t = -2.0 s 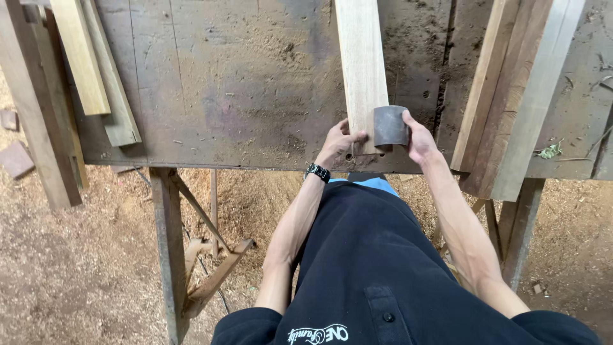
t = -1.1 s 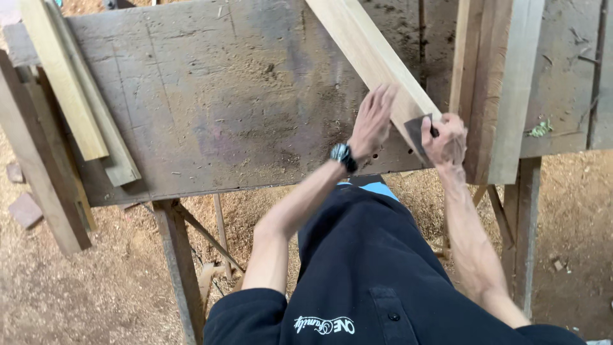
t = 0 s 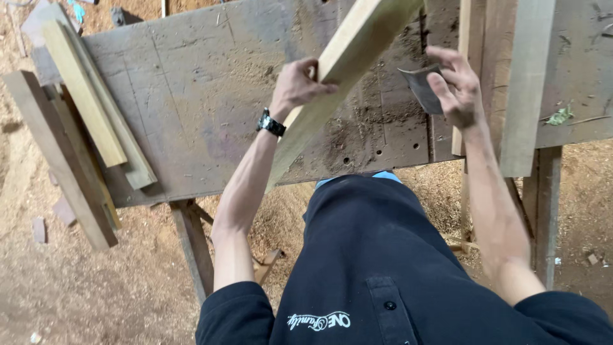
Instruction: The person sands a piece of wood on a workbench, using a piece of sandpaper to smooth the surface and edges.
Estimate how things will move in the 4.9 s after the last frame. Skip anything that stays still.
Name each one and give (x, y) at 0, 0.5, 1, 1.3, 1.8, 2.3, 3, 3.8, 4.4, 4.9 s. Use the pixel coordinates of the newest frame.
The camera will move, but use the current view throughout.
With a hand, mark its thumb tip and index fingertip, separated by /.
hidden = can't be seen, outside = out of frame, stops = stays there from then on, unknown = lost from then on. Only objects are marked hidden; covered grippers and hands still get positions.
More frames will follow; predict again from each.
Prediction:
wide pale wooden plank: (343, 62) (316, 80) (297, 92) (306, 90) (314, 87) (311, 82) (307, 74) (302, 65) (304, 67) (306, 72)
dark gray sandpaper piece: (422, 88) (425, 151) (412, 163) (410, 194) (416, 195) (401, 160) (328, 113) (319, 60) (323, 88) (328, 114)
right hand: (432, 78)/(423, 77) (441, 139)/(432, 138) (426, 152)/(421, 151) (424, 182)/(417, 180) (430, 184)/(424, 182) (407, 151)/(405, 151) (318, 129)/(316, 115) (311, 78)/(308, 65) (317, 104)/(314, 92) (320, 126)/(317, 114)

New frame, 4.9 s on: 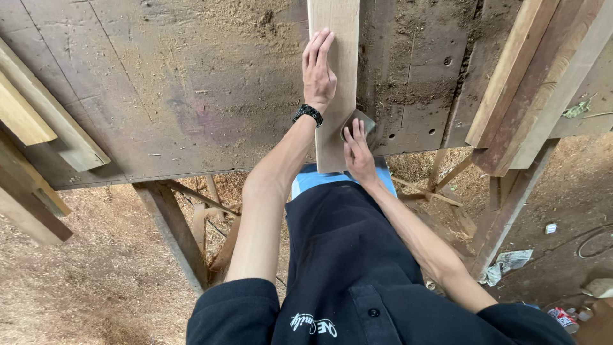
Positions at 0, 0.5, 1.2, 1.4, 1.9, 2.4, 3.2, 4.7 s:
wide pale wooden plank: (339, 58) (342, 65) (339, 68) (339, 61) (343, 78) (333, 95) (318, 89) (296, 82)
dark gray sandpaper piece: (360, 125) (362, 54) (358, 63) (362, 71) (364, 63) (427, 90) (470, 148) hidden
left hand: (321, 62)/(329, 33) (321, 66)/(329, 34) (320, 61)/(328, 33) (320, 59)/(327, 31) (323, 57)/(329, 30) (363, 135)/(324, 112) (334, 164)/(295, 113) (303, 152)/(278, 101)
right hand: (347, 138)/(345, 122) (356, 70)/(359, 51) (355, 79)/(358, 61) (354, 85)/(356, 67) (364, 71)/(363, 60) (437, 90)/(430, 95) (479, 148)/(473, 145) (384, 28)/(372, 23)

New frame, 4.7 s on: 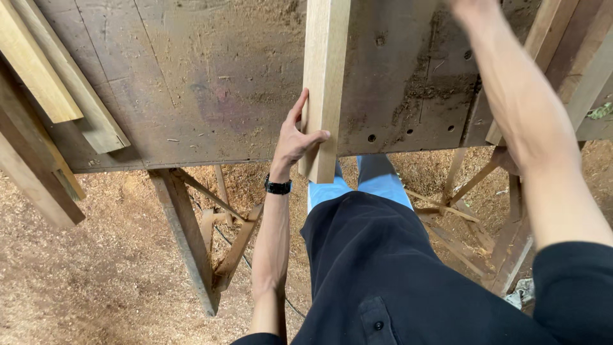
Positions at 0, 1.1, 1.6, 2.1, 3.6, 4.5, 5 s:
wide pale wooden plank: (326, 67) (324, 73) (324, 78) (324, 91) (318, 58) (311, 74) (342, 76)
dark gray sandpaper piece: hidden (409, 88) (383, 149) hidden (369, 89) (384, 45) (434, 76)
left hand: (328, 135)/(306, 88) (324, 134)/(305, 88) (327, 137)/(306, 92) (332, 138)/(306, 97) (308, 132)/(298, 93) (310, 134)/(294, 93) (362, 130)/(331, 93)
right hand: (408, 25)/(396, 20) (418, 70)/(408, 66) (388, 129)/(377, 126) unknown

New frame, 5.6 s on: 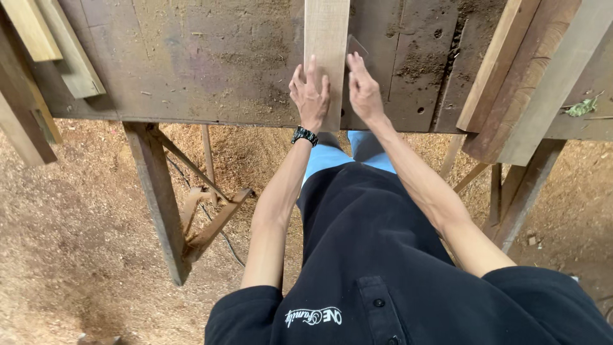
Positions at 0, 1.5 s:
wide pale wooden plank: (327, 43) (324, 9)
dark gray sandpaper piece: (356, 52) outside
left hand: (328, 79)/(313, 58) (321, 68)/(310, 38)
right hand: (352, 76)/(352, 57) outside

